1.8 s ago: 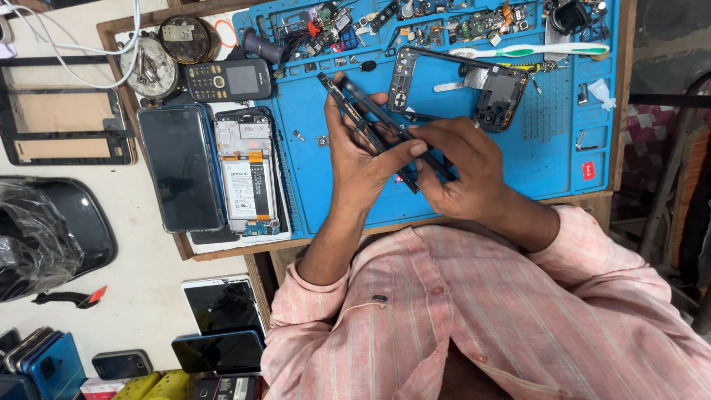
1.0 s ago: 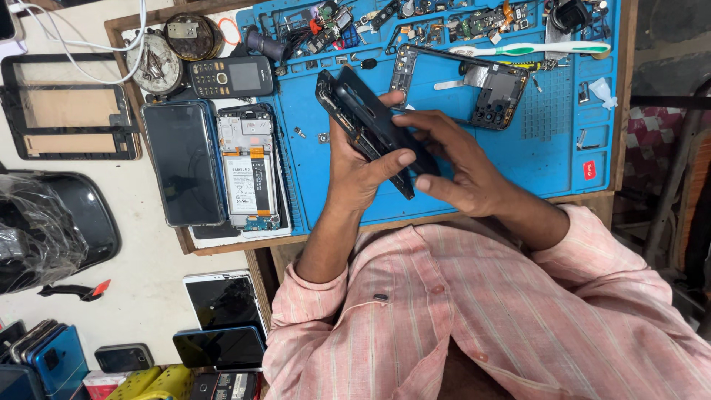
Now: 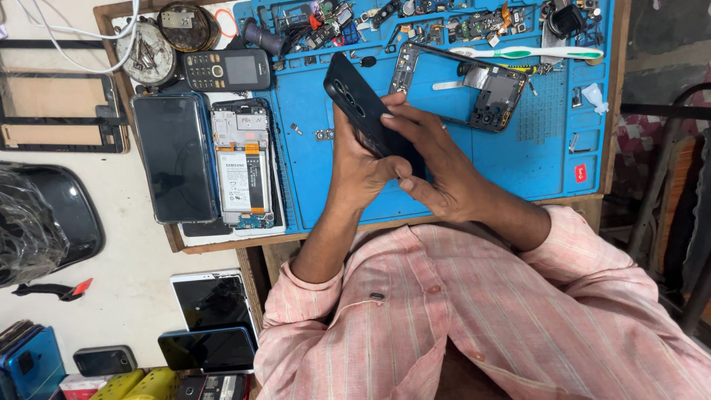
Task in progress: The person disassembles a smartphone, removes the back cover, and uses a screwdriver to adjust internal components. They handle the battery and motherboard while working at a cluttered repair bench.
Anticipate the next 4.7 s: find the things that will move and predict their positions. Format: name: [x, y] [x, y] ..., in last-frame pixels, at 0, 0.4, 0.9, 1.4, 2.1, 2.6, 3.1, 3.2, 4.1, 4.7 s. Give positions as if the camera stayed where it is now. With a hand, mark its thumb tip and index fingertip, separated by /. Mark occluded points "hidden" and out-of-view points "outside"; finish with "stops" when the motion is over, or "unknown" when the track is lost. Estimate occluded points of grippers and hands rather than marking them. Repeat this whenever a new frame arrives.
opened smartphone body with screen and exposed battery: [367, 136] [365, 122] [365, 120] [376, 116] [378, 128] [373, 129] [369, 130] [370, 130] [371, 135] [332, 141]
dark phone back cover with three camera holes: [374, 114] [375, 115] [376, 114] [399, 109] [407, 92] [414, 89] [423, 84] [423, 84] [407, 86] [395, 127]
left hand: [401, 170]/[366, 86] [415, 169]/[325, 76] [414, 167]/[326, 75] [417, 145]/[328, 76] [413, 154]/[331, 74] [411, 155]/[326, 79] [413, 159]/[320, 85] [415, 160]/[320, 85] [410, 164]/[315, 85] [360, 152]/[332, 70]
right hand: [398, 184]/[390, 118] [402, 184]/[391, 121] [400, 182]/[389, 121] [431, 158]/[407, 105] [468, 125]/[421, 89] [478, 116]/[426, 99] [489, 106]/[435, 103] [489, 107]/[433, 105] [468, 106]/[437, 83] [452, 119]/[421, 114]

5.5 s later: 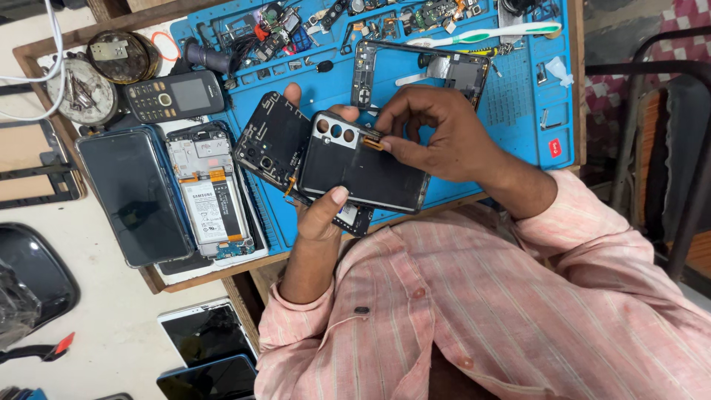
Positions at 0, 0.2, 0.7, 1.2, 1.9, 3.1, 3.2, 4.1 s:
opened smartphone body with screen and exposed battery: [290, 156] [296, 156] [303, 158] [294, 156] [299, 155] [288, 157] [287, 157] [309, 159]
dark phone back cover with three camera holes: [364, 164] [367, 165] [367, 165] [366, 167] [369, 170] [377, 190] [378, 193] [319, 146]
left hand: [343, 186]/[311, 109] [350, 192]/[337, 143] [361, 189]/[347, 148] [351, 189]/[342, 140] [353, 190]/[318, 104] [334, 183]/[277, 92] [335, 182]/[276, 93] [351, 209]/[288, 102]
right hand: [382, 144]/[384, 129] [387, 145]/[389, 133] [384, 147]/[394, 133] [381, 152]/[384, 124] [385, 152]/[388, 123] [445, 207]/[368, 164] [446, 212]/[372, 162] [356, 212]/[332, 151]

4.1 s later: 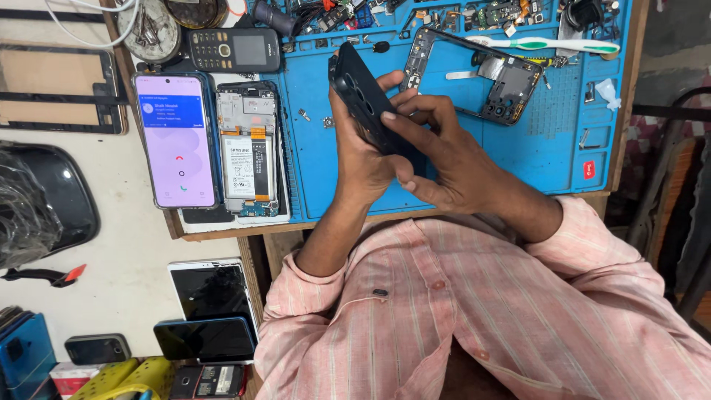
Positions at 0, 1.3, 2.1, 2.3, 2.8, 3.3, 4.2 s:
opened smartphone body with screen and exposed battery: [364, 122] [369, 108] [406, 120] [417, 116] [417, 113] [414, 110] [418, 103]
dark phone back cover with three camera holes: [378, 111] [380, 105] [426, 112] [434, 107] [434, 104] [432, 103] [435, 94]
left hand: [401, 175]/[351, 66] [437, 148]/[345, 64] [428, 214]/[329, 100] [252, 198]/[193, 163] [219, 204]/[189, 229] [245, 214]/[169, 177] [256, 219]/[203, 191]
right hand: [399, 183]/[390, 118] [413, 184]/[398, 110] [430, 204]/[431, 97] [429, 195]/[441, 96] [429, 188]/[440, 93] [428, 184]/[438, 88] [428, 178]/[439, 87]

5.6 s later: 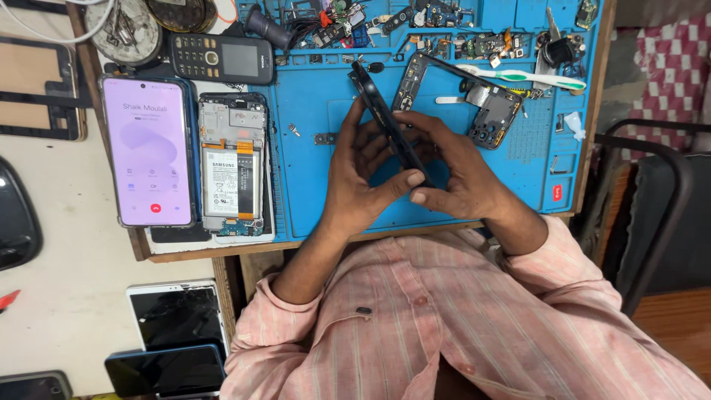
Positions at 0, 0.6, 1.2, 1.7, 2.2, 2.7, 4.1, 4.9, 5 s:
opened smartphone body with screen and exposed battery: [386, 128] [385, 132] [385, 131] [386, 134] [386, 135] [381, 142] [368, 142] stops
dark phone back cover with three camera holes: [393, 127] [397, 130] [396, 129] [399, 129] [403, 131] [396, 135] [380, 138] stops
left hand: [416, 178]/[362, 98] [413, 176]/[361, 100] [414, 175]/[363, 102] [411, 171]/[362, 100] [398, 174]/[357, 101] [393, 168]/[354, 108] [375, 164]/[355, 105] [376, 161]/[355, 103] [370, 158]/[356, 101]
right hand: [411, 199]/[402, 114] [411, 192]/[400, 119] [414, 197]/[403, 116] [416, 193]/[407, 114] [410, 201]/[406, 120] [406, 206]/[403, 126] [395, 215]/[391, 118] [405, 208]/[394, 120] [405, 208]/[392, 123]

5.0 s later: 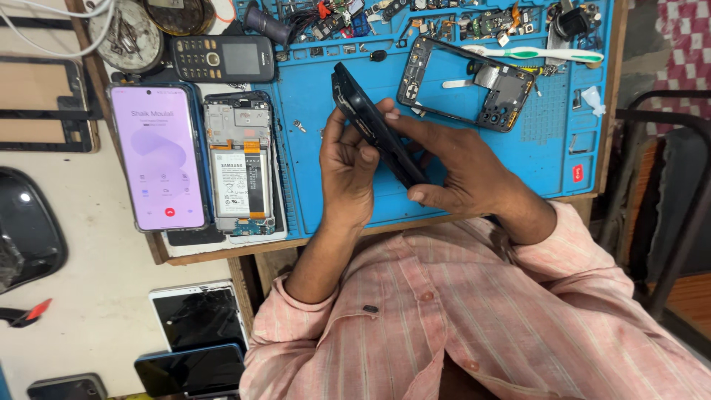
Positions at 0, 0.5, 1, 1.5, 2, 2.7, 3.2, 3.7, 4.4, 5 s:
opened smartphone body with screen and exposed battery: [371, 133] [358, 137] [352, 141] [352, 143] [360, 144] [360, 145] [362, 142] [359, 149] [391, 144] [384, 136]
dark phone back cover with three camera holes: [382, 129] [392, 122] [441, 117] [494, 68] [479, 71] [484, 71] [487, 68] [487, 53] [466, 75] [462, 74]
left hand: [371, 152]/[357, 93] [315, 135]/[363, 92] [279, 144]/[358, 87] [297, 154]/[359, 91] [316, 158]/[370, 101] [326, 151]/[370, 95] [310, 147]/[369, 98] [343, 167]/[365, 104] [412, 168]/[360, 94] [412, 166]/[346, 96]
right hand: [409, 202]/[393, 115] [423, 199]/[410, 111] [488, 189]/[435, 114] [479, 142]/[516, 60] [469, 133]/[512, 64] [470, 136]/[515, 70] [468, 134]/[517, 68] [477, 118]/[523, 50] [472, 139]/[503, 67] [406, 164]/[410, 137]

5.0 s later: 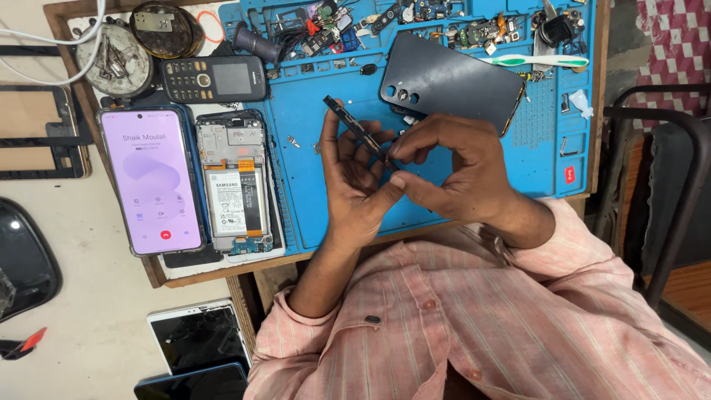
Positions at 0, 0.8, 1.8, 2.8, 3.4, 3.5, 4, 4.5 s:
opened smartphone body with screen and exposed battery: [374, 148] [373, 151] [358, 145] [352, 145] [349, 146] [349, 143] [356, 143] [363, 150]
left hand: [403, 177]/[334, 109] [410, 178]/[325, 115] [404, 174]/[317, 121] [403, 167]/[312, 123] [404, 166]/[311, 123] [404, 167]/[311, 122] [395, 169]/[322, 111] [395, 169]/[323, 115]
right hand: [396, 177]/[400, 150] [400, 162]/[394, 156] [394, 168]/[404, 154] [392, 157]/[403, 161] [391, 160]/[401, 150] [391, 162]/[399, 150] [395, 178]/[397, 152] [379, 180]/[379, 159]

